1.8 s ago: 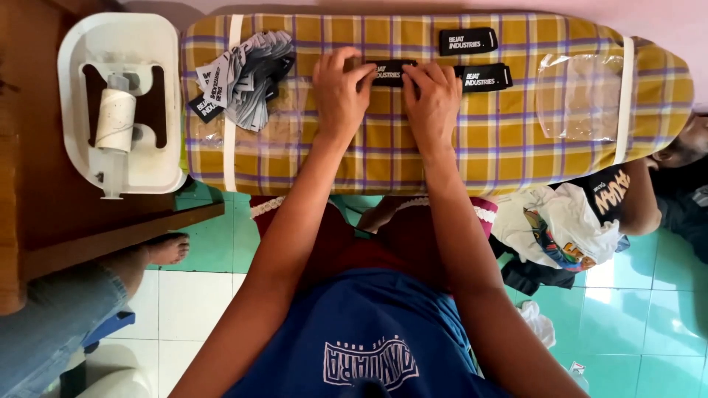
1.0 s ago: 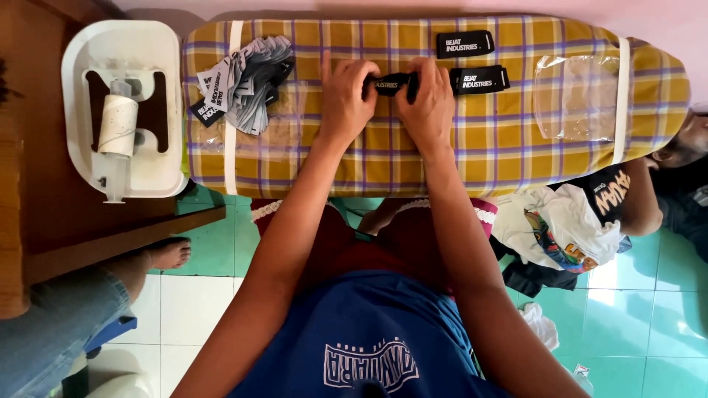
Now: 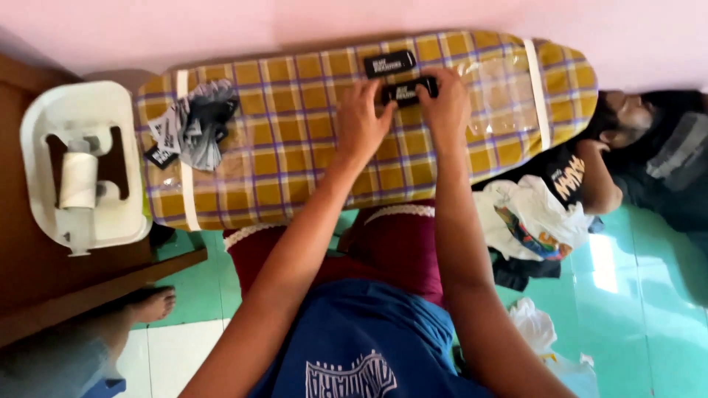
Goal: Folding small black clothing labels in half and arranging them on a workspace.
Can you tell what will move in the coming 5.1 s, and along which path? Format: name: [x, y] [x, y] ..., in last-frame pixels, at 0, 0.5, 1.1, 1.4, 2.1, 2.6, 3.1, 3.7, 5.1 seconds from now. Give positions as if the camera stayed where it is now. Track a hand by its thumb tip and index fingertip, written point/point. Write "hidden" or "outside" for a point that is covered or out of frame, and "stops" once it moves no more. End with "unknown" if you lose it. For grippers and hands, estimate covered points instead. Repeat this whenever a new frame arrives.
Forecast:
stack of black clothing labels: [408, 91] [409, 97] [347, 139] [329, 150] [324, 161] [304, 145] [322, 137] [308, 142] [324, 144]
left hand: [393, 98]/[381, 81] [393, 100]/[387, 90] [335, 149]/[334, 133] [322, 160]/[316, 134] [321, 163]/[318, 149] [320, 134]/[323, 121] [315, 134]/[339, 130] [312, 124]/[323, 126] [323, 127]/[337, 149]
right hand: [420, 85]/[423, 70] [419, 99]/[419, 85] [348, 146]/[346, 126] [340, 167]/[327, 125] [333, 164]/[333, 149] [328, 153]/[328, 143] [336, 147]/[341, 139] [339, 140]/[348, 136] [320, 143]/[309, 131]

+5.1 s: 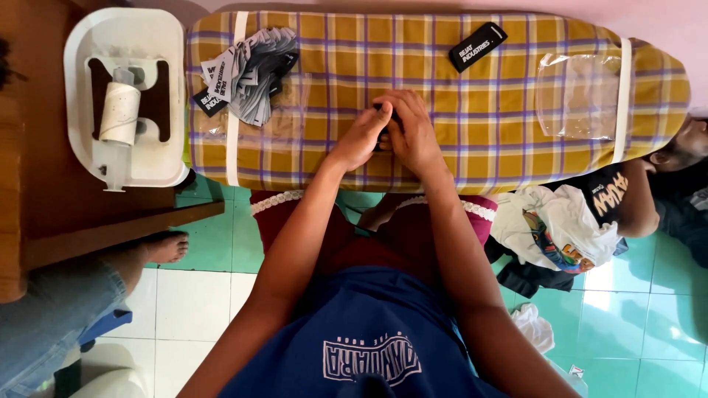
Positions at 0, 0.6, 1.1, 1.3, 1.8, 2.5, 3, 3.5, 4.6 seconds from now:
stack of black clothing labels: [387, 117] [372, 114] [365, 111] [365, 109] [366, 106] [378, 113] [376, 114] [395, 134] [380, 139]
stack of black clothing labels: [477, 46] [468, 54] [470, 63] [441, 81] hidden hidden hidden hidden hidden
left hand: [394, 98]/[400, 125] [379, 95]/[402, 100] [353, 82]/[388, 92] [348, 83]/[386, 89] [369, 82]/[381, 91] [367, 85]/[397, 101] [405, 114]/[400, 113] [416, 169]/[396, 100] [366, 136]/[371, 122]
right hand: [383, 115]/[374, 100] [479, 51]/[451, 33] [477, 64]/[471, 54] [452, 68]/[445, 63] [371, 107]/[379, 97] [366, 147]/[374, 110] [380, 148]/[381, 100] [396, 133]/[394, 119] [394, 142]/[395, 125]

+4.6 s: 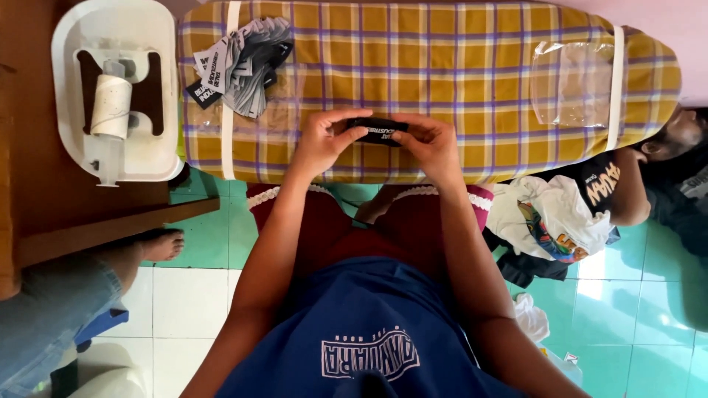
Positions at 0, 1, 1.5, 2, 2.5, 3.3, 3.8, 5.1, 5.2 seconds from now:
stack of black clothing labels: [377, 130] [374, 154] [370, 146] [369, 149] [381, 153] [388, 147] [394, 149] [400, 137] [400, 135]
left hand: [364, 127]/[369, 113] [365, 147]/[374, 133] [395, 148]/[399, 129] [390, 135]/[398, 147] [401, 155]/[409, 149] [401, 157]/[407, 141] [402, 166]/[402, 160] [390, 151]/[393, 146] [390, 149]/[393, 143]
right hand: [391, 133]/[392, 116] [375, 160]/[374, 132] [373, 153]/[378, 134] [370, 157]/[376, 142] [381, 156]/[387, 120] [389, 151]/[387, 147] [401, 126]/[390, 119] [394, 144]/[392, 122] [393, 143]/[388, 125]

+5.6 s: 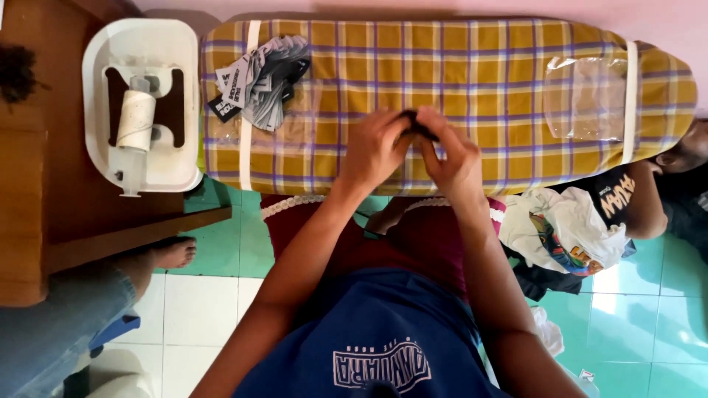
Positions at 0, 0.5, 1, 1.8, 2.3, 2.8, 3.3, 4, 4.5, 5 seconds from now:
stack of black clothing labels: [415, 124] [403, 111] [410, 112] [432, 120] [409, 115] [397, 98] [443, 117] [413, 120] [397, 100] [417, 99]
left hand: [415, 134]/[414, 129] [409, 117]/[412, 111] [409, 117]/[411, 111] [417, 127]/[421, 125] [403, 120]/[407, 114] [396, 104]/[399, 109] [423, 142]/[426, 143] [406, 124]/[409, 121] [396, 110]/[398, 111] [422, 119]/[420, 116]
right hand: [420, 134]/[415, 118] [409, 129]/[405, 97] [417, 129]/[413, 96] [419, 125]/[428, 95] [403, 130]/[409, 92] [391, 148]/[395, 115] [483, 114]/[464, 72] [404, 141]/[414, 100] [393, 139]/[396, 111] [474, 114]/[462, 75]

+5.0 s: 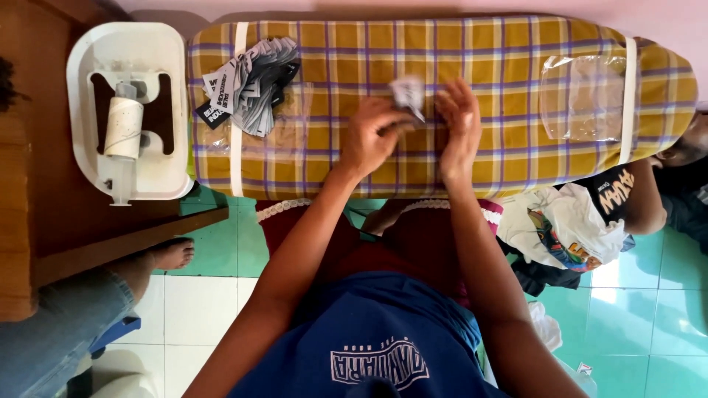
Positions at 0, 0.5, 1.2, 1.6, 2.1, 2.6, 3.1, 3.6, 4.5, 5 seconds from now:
stack of black clothing labels: [407, 104] [410, 121] [386, 106] [429, 115] [414, 122] [387, 103] [409, 114] [406, 123] [386, 98] [390, 95]
left hand: [413, 124]/[411, 122] [402, 131]/[407, 124] [390, 115]/[390, 115] [420, 138]/[425, 131] [404, 130]/[409, 126] [387, 112]/[388, 116] [407, 122]/[408, 127] [396, 123]/[408, 120] [385, 115]/[391, 114] [391, 113]/[397, 111]
right hand: [465, 122]/[453, 80] [431, 134]/[417, 105] [382, 153]/[388, 120] [462, 128]/[448, 78] [444, 145]/[427, 103] [377, 150]/[389, 108] [443, 128]/[438, 83] [424, 139]/[408, 103] [387, 143]/[386, 114] [423, 137]/[408, 112]

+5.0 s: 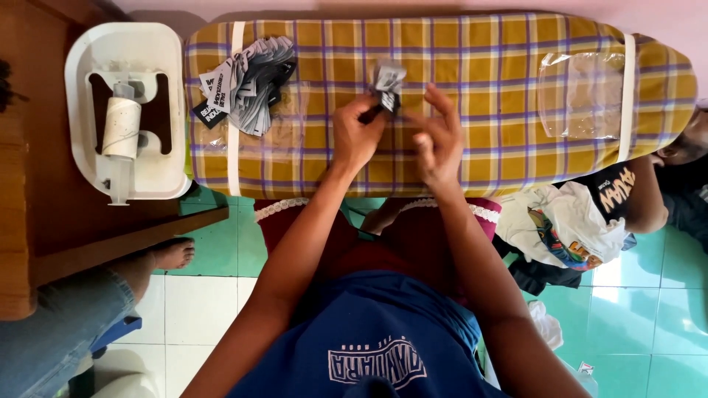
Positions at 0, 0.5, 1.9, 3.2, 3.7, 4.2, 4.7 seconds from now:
stack of black clothing labels: [385, 94] [408, 119] [382, 100] [390, 138] [390, 138] [406, 109] [461, 53]
left hand: [387, 112]/[393, 110] [397, 128]/[402, 122] [387, 107]/[385, 107] [380, 139]/[372, 114] [372, 141]/[386, 130] [387, 109]/[391, 87] [438, 51]/[446, 31]
right hand: [418, 136]/[404, 111] [443, 124]/[433, 86] [403, 145]/[408, 121] [390, 149]/[397, 129] [398, 145]/[391, 130] [421, 113]/[423, 94] [472, 50]/[470, 33]

